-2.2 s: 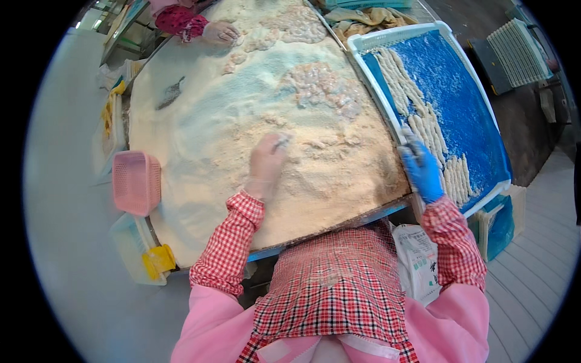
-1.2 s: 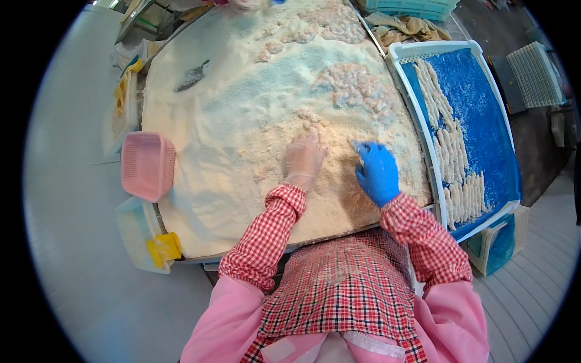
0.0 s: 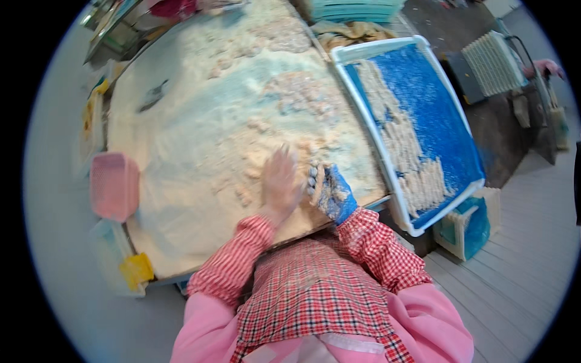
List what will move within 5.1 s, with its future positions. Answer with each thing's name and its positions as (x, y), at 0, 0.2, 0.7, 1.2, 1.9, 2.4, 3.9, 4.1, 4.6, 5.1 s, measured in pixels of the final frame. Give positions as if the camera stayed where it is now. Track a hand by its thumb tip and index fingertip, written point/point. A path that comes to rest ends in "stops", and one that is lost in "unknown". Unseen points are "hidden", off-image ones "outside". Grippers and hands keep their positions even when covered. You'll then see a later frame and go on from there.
breaded meat strip: (318, 184) (391, 163) (416, 135) stops
breaded meat strip: hidden hidden (326, 151) (275, 161) (307, 136) (308, 143) (297, 183) (293, 186) (308, 174) (291, 175)
left hand: (302, 180)/(293, 155) (262, 195)/(245, 175) (327, 155)/(327, 144) (248, 174)/(250, 164) (237, 171)/(237, 162) (240, 179)/(237, 170) (296, 187)/(287, 179) (299, 190)/(293, 163) (299, 153)/(289, 131) (294, 167)/(287, 143)
right hand: (333, 167)/(317, 162) (395, 141)/(384, 143) (434, 128)/(425, 129) (313, 147)/(300, 136) (298, 138)/(298, 133) (299, 144)/(297, 140) (319, 160)/(296, 162) (300, 184)/(289, 161) (324, 159)/(309, 157) (309, 166)/(296, 151)

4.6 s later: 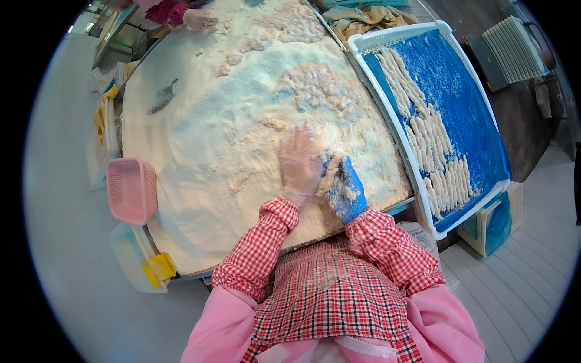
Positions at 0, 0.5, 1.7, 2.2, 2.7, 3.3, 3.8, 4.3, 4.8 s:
breaded meat strip: (330, 174) (312, 177) (317, 181) (475, 171) (469, 170) stops
breaded meat strip: hidden hidden hidden hidden (286, 116) (266, 172) (300, 176) (319, 156) (315, 156)
left hand: (320, 152)/(308, 129) (315, 170)/(306, 145) (308, 174)/(302, 151) (271, 169)/(262, 155) (290, 120)/(287, 121) (275, 177)/(269, 166) (292, 184)/(288, 175) (271, 165)/(267, 153) (263, 164)/(256, 154)
right hand: (347, 158)/(331, 155) (330, 167)/(316, 150) (330, 160)/(312, 161) (490, 162)/(479, 161) (443, 161)/(446, 145) (326, 163)/(318, 142) (339, 166)/(336, 141) (324, 169)/(311, 147) (309, 160)/(306, 153)

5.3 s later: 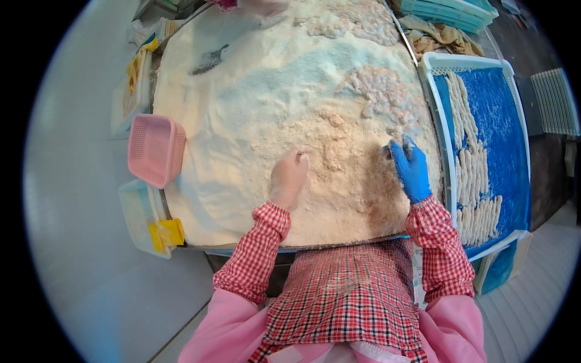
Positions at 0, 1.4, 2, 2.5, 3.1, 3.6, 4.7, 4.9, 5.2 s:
breaded meat strip: (392, 152) (353, 184) (343, 171) (327, 174) (339, 169) (384, 189) (490, 171) stops
breaded meat strip: hidden hidden hidden hidden hidden hidden (340, 148) (352, 145) (398, 153)
left hand: (312, 161)/(310, 149) (353, 177)/(351, 153) (316, 162)/(307, 142) (334, 183)/(337, 154) (307, 177)/(300, 159) (334, 198)/(338, 172) (320, 143)/(314, 135) (340, 144)/(335, 135) (353, 134)/(349, 131)
right hand: (390, 144)/(388, 138) (368, 174)/(357, 155) (360, 157)/(344, 153) (341, 180)/(342, 152) (345, 145)/(332, 155) (398, 165)/(380, 165) (382, 158)/(391, 130) (370, 166)/(368, 144) (395, 161)/(393, 145)

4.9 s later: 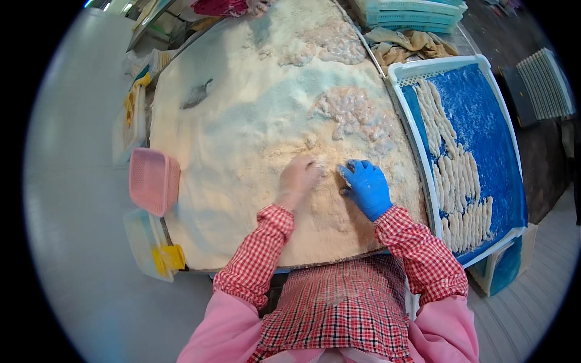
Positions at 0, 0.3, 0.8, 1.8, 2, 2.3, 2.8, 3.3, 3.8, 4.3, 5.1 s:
breaded meat strip: (330, 167) (374, 170) (337, 169) (384, 177) (390, 173) (373, 181) (353, 169) (379, 167) (389, 183) (352, 192) (308, 207)
left hand: (317, 167)/(312, 160) (327, 157)/(324, 154) (286, 174)/(283, 169) (326, 173)/(329, 158) (297, 178)/(294, 166) (315, 186)/(305, 174) (289, 183)/(277, 167) (302, 149)/(298, 141) (354, 188)/(356, 181) (343, 201)/(334, 187) (268, 212)/(258, 201)
right hand: (347, 186)/(342, 165) (371, 178)/(366, 163) (334, 179)/(330, 157) (379, 182)/(386, 169) (380, 177)/(384, 166) (368, 184)/(374, 174) (349, 173)/(349, 163) (398, 154)/(382, 144) (419, 172)/(396, 157) (377, 175)/(355, 167) (309, 185)/(298, 195)

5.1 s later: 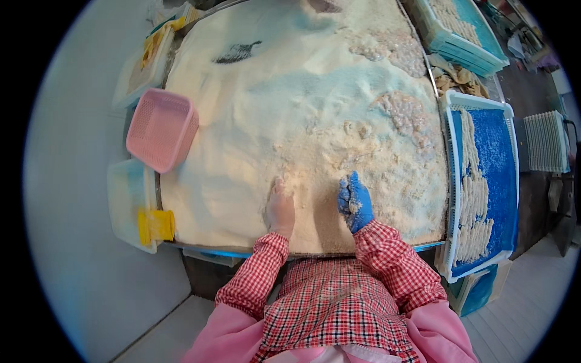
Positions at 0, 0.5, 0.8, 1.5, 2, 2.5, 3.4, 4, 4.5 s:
breaded meat strip: (350, 194) (354, 201) (487, 243) (492, 233) stops
breaded meat strip: hidden hidden hidden hidden (384, 105) (334, 160) (384, 180) (388, 182) (376, 182)
left hand: (296, 192)/(285, 178) (351, 189)/(352, 165) (337, 187)/(338, 164) (362, 174)/(360, 152) (384, 110)/(381, 109) (325, 160)/(323, 151) (327, 172)/(324, 157) (352, 175)/(353, 163) (375, 195)/(372, 180)
right hand: (353, 173)/(340, 180) (374, 187)/(353, 182) (493, 230)/(488, 225) (500, 232)/(510, 226) (426, 208)/(444, 182) (381, 180)/(377, 166) (387, 194)/(380, 175) (385, 198)/(380, 182) (382, 179)/(378, 173)

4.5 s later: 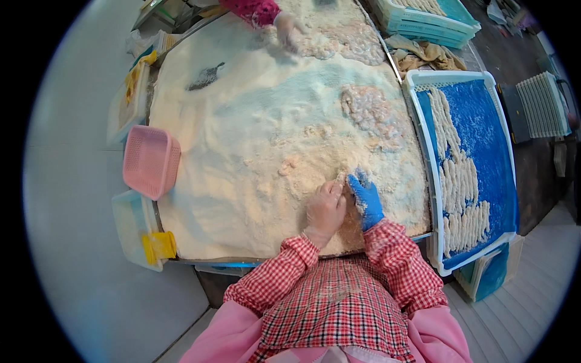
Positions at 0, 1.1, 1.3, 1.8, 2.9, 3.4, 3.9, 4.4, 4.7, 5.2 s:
breaded meat strip: (343, 182) (408, 209) (490, 182) (478, 174) stops
breaded meat strip: hidden hidden hidden (342, 110) (360, 166) (357, 166) (347, 174) (341, 194) (355, 190) (488, 191)
left hand: (344, 195)/(339, 181) (341, 191)/(336, 166) (332, 145)/(331, 126) (337, 119)/(341, 110) (326, 164)/(322, 155) (310, 183)/(307, 170) (334, 200)/(329, 179) (350, 191)/(346, 169) (367, 191)/(364, 168) (329, 104)/(321, 102)
right hand: (351, 177)/(348, 172) (417, 181)/(400, 180) (493, 167)/(484, 168) (491, 176)/(483, 173) (375, 182)/(371, 159) (357, 163)/(359, 163) (357, 164)/(341, 160) (338, 183)/(331, 169) (377, 202)/(381, 173) (491, 170)/(481, 171)

